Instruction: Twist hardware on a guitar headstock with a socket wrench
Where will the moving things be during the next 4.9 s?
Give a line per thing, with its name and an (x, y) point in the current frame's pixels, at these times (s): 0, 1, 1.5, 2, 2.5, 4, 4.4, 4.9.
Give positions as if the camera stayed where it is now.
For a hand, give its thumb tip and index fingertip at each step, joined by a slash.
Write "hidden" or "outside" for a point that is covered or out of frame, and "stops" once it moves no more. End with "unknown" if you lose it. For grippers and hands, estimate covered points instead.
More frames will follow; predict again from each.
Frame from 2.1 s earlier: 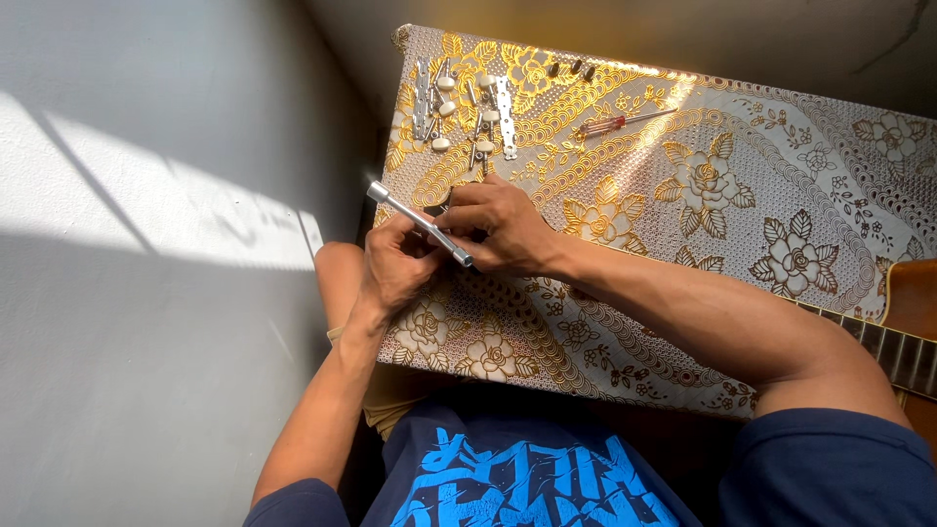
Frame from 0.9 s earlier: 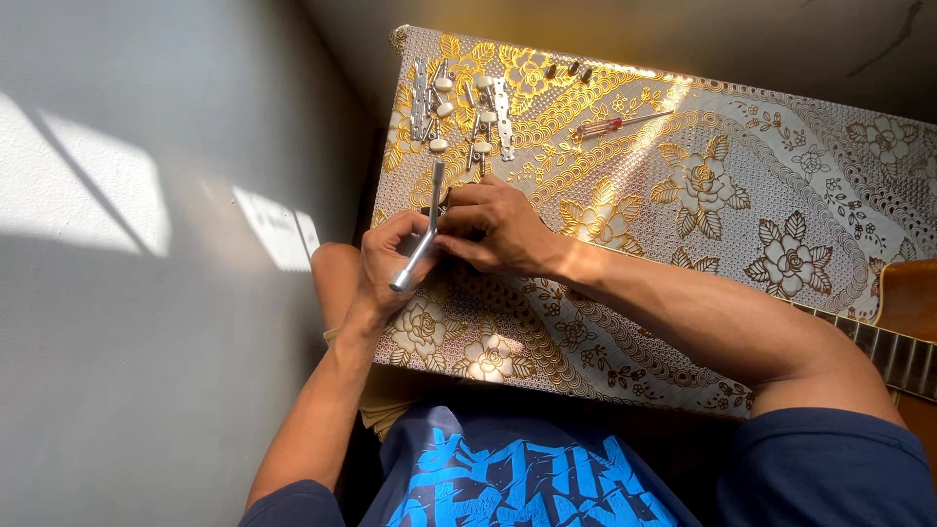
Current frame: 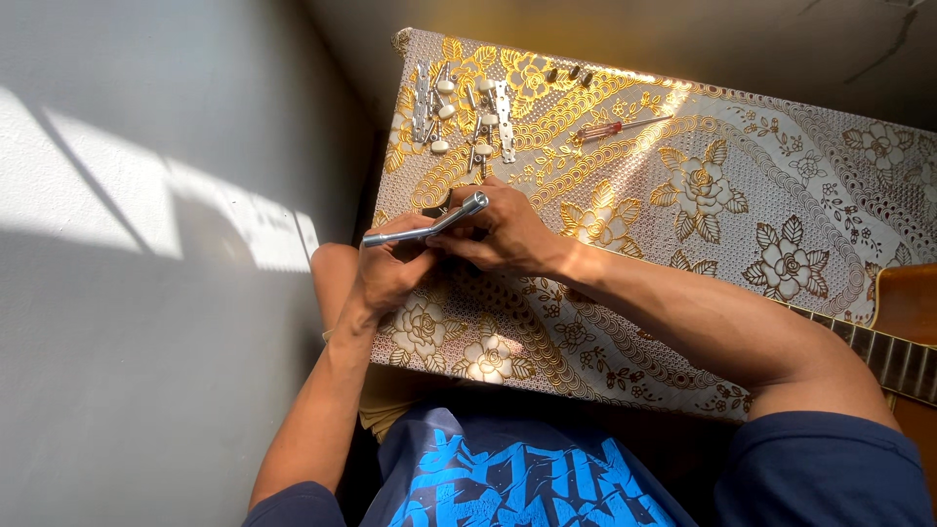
left hand: (447, 245)/(447, 240) (453, 241)/(449, 239) (449, 245)/(438, 201) (448, 243)/(443, 212) (451, 250)/(442, 213) (450, 250)/(446, 216) (447, 251)/(444, 208) (450, 244)/(442, 217)

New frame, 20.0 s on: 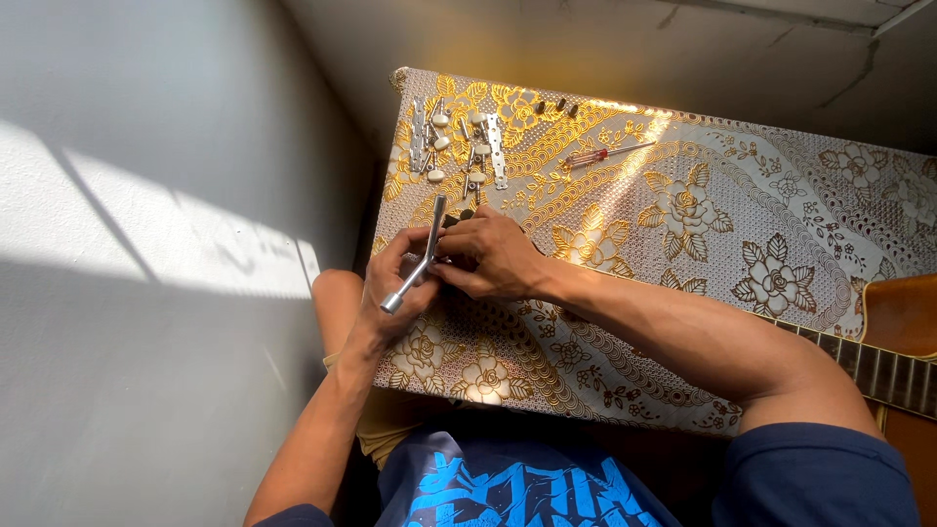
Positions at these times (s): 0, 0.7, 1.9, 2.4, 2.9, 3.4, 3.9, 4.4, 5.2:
silver Y-shaped socket wrench: (427, 259) (423, 254) (424, 258) (428, 259) (430, 254) (428, 257) (428, 254) (385, 241) (391, 234)
left hand: (438, 273)/(440, 234) (444, 278)/(443, 233) (442, 277)/(443, 240) (442, 271)/(438, 234) (450, 270)/(440, 229) (443, 268)/(444, 231) (456, 273)/(438, 241) (425, 240)/(426, 244) (425, 235)/(425, 239)
right hand: (433, 267)/(437, 267) (437, 266)/(442, 262) (437, 266)/(444, 265) (433, 264)/(445, 268) (434, 264)/(441, 267) (437, 261)/(444, 265) (440, 263)/(437, 265) (464, 261)/(449, 253) (454, 271)/(459, 261)

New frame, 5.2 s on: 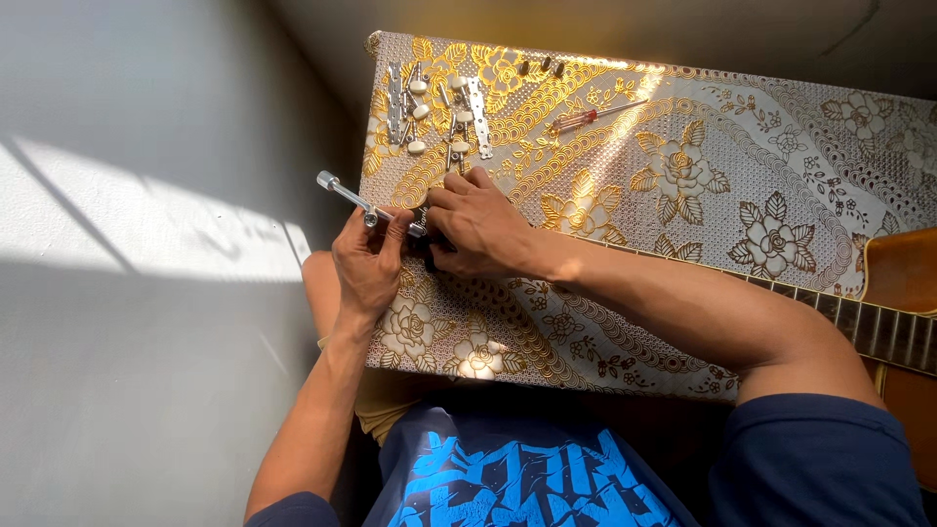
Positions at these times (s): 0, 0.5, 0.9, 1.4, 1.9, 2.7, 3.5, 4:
small dark metal tuner bushing: hidden hidden hidden hidden (422, 231) (430, 209) (448, 164) hidden
right hand: (439, 248)/(445, 236) (439, 251)/(438, 241) (443, 253)/(439, 237) (430, 248)/(429, 237) (431, 235)/(421, 224) (431, 211)/(429, 187) (448, 169)/(448, 160) (531, 86)/(536, 89)

